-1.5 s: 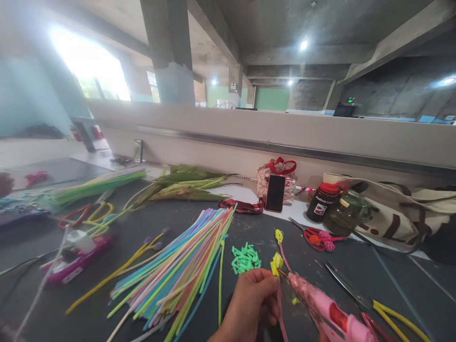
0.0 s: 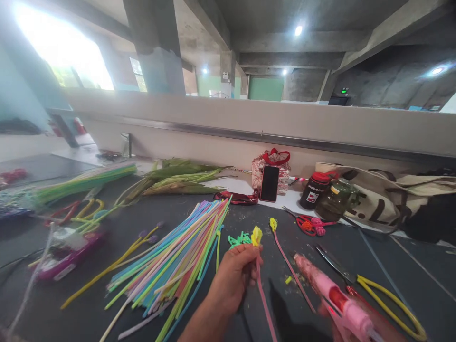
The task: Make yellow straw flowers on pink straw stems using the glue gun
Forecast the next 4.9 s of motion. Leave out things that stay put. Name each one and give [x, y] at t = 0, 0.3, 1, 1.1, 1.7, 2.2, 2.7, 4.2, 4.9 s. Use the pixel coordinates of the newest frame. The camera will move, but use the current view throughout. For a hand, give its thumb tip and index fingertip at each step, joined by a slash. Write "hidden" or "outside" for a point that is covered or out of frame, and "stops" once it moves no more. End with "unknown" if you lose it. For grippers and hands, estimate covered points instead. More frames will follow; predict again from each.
yellow flower on pink stem: [256, 240] [256, 239] [238, 221] [260, 234] [285, 260] [295, 275] [297, 276] [301, 282] [300, 280]
pink glue gun: hidden [333, 310] [294, 273] [293, 272] [289, 268] stops
left hand: [260, 250]/[261, 256] [260, 250]/[259, 253] [245, 240]/[243, 241] [264, 250]/[263, 253] [289, 273]/[284, 291] [298, 294]/[294, 300] [302, 296]/[305, 303] [301, 286]/[291, 296] [296, 282]/[290, 294]

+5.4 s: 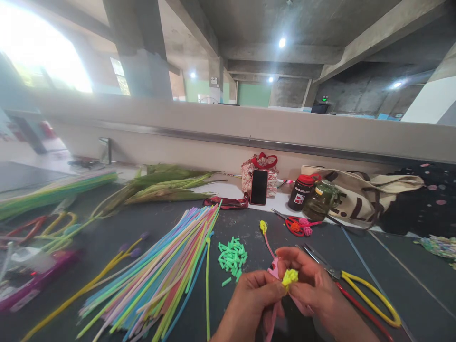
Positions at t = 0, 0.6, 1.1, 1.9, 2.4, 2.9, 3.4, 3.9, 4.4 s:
yellow flower on pink stem: [289, 278] [287, 278] [287, 282] [285, 285] [288, 289] [286, 285] [283, 275] stops
left hand: [285, 283]/[279, 301] [280, 281]/[277, 297] [285, 287]/[277, 302] [276, 273]/[284, 295] [293, 306]/[287, 291] [282, 286]/[284, 298] [279, 279]/[277, 287] [283, 281]/[280, 281] [284, 282]/[281, 283]
right hand: [288, 288]/[278, 257] [278, 286]/[277, 257] [284, 282]/[277, 263] [284, 275]/[280, 270] [283, 272]/[278, 266] [281, 272]/[277, 264] [295, 262]/[283, 263] [289, 268]/[284, 270] [287, 272]/[283, 274]

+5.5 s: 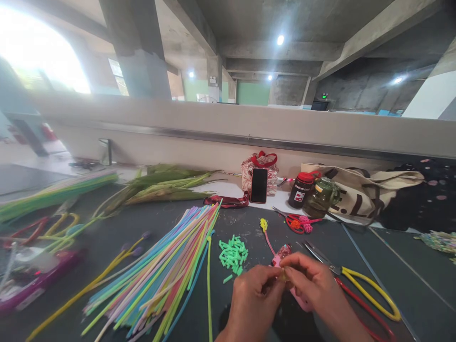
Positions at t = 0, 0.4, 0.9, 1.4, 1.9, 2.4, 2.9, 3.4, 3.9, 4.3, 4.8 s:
left hand: [281, 281]/[288, 279] [282, 284]/[288, 283] [278, 284]/[284, 287] [290, 298]/[282, 291] [287, 293]/[282, 283] [283, 278]/[279, 277] [281, 272]/[276, 278] [283, 275]/[275, 277] [281, 275]/[273, 276] [282, 274]/[275, 274] [284, 279]/[278, 277]
right hand: [284, 268]/[280, 272] [285, 269]/[283, 275] [285, 272]/[283, 281] [284, 271]/[281, 270] [285, 272]/[282, 272] [284, 282]/[277, 266] [282, 283]/[273, 265] [283, 286]/[273, 265] [283, 282]/[273, 264] [280, 286]/[274, 261] [290, 274]/[283, 269]

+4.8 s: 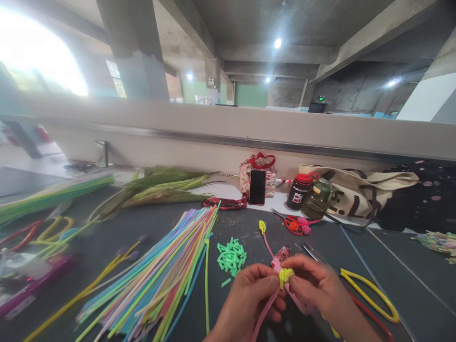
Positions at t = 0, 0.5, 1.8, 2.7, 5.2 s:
yellow flower on pink stem: [284, 277] [282, 276] [284, 279] [279, 277] [258, 252]
left hand: [282, 282]/[277, 280] [283, 281]/[282, 286] [283, 292]/[282, 293] [284, 286]/[277, 294] [264, 267]/[259, 267]
right hand: [288, 277]/[281, 272] [285, 278]/[278, 278] [286, 277]/[280, 278] [304, 259]/[290, 258] unknown

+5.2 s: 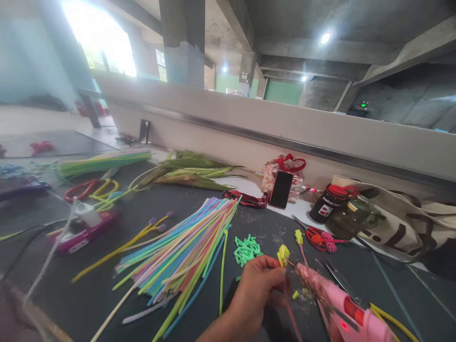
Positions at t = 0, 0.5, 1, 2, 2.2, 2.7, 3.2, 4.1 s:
yellow flower on pink stem: [283, 257] [284, 257] [270, 241] [296, 269] [303, 278] [307, 282] [307, 286] [312, 289]
pink glue gun: hidden hidden [333, 298] [313, 340] stops
short yellow straw piece: hidden hidden hidden hidden hidden hidden [352, 336] [319, 299]
left hand: [289, 275]/[282, 273] [289, 276]/[281, 272] [275, 257]/[271, 255] [297, 288]/[293, 285] [307, 298]/[299, 296] [311, 302]/[302, 302] [309, 303]/[302, 306] [314, 309]/[307, 309]

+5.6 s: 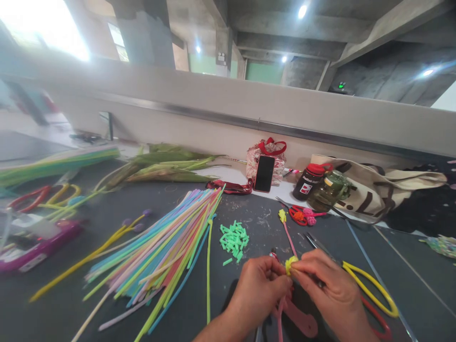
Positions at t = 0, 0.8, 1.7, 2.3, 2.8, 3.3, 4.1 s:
yellow flower on pink stem: [291, 266] [290, 263] [292, 260] [293, 260] [289, 260] [284, 254] [257, 228]
pink glue gun: [291, 311] [291, 311] [291, 311] [291, 311] [291, 311] [291, 311] [270, 285]
left hand: [288, 284]/[289, 285] [290, 270]/[283, 276] [289, 266]/[285, 280] [290, 275]/[286, 272] [290, 270]/[286, 279] [287, 267]/[284, 283] [258, 240]/[260, 243]
right hand: [296, 273]/[293, 275] [307, 260]/[303, 247] [294, 268]/[286, 257] [292, 265]/[289, 265] [297, 256]/[287, 252] [311, 249]/[296, 248] [290, 305]/[273, 277]

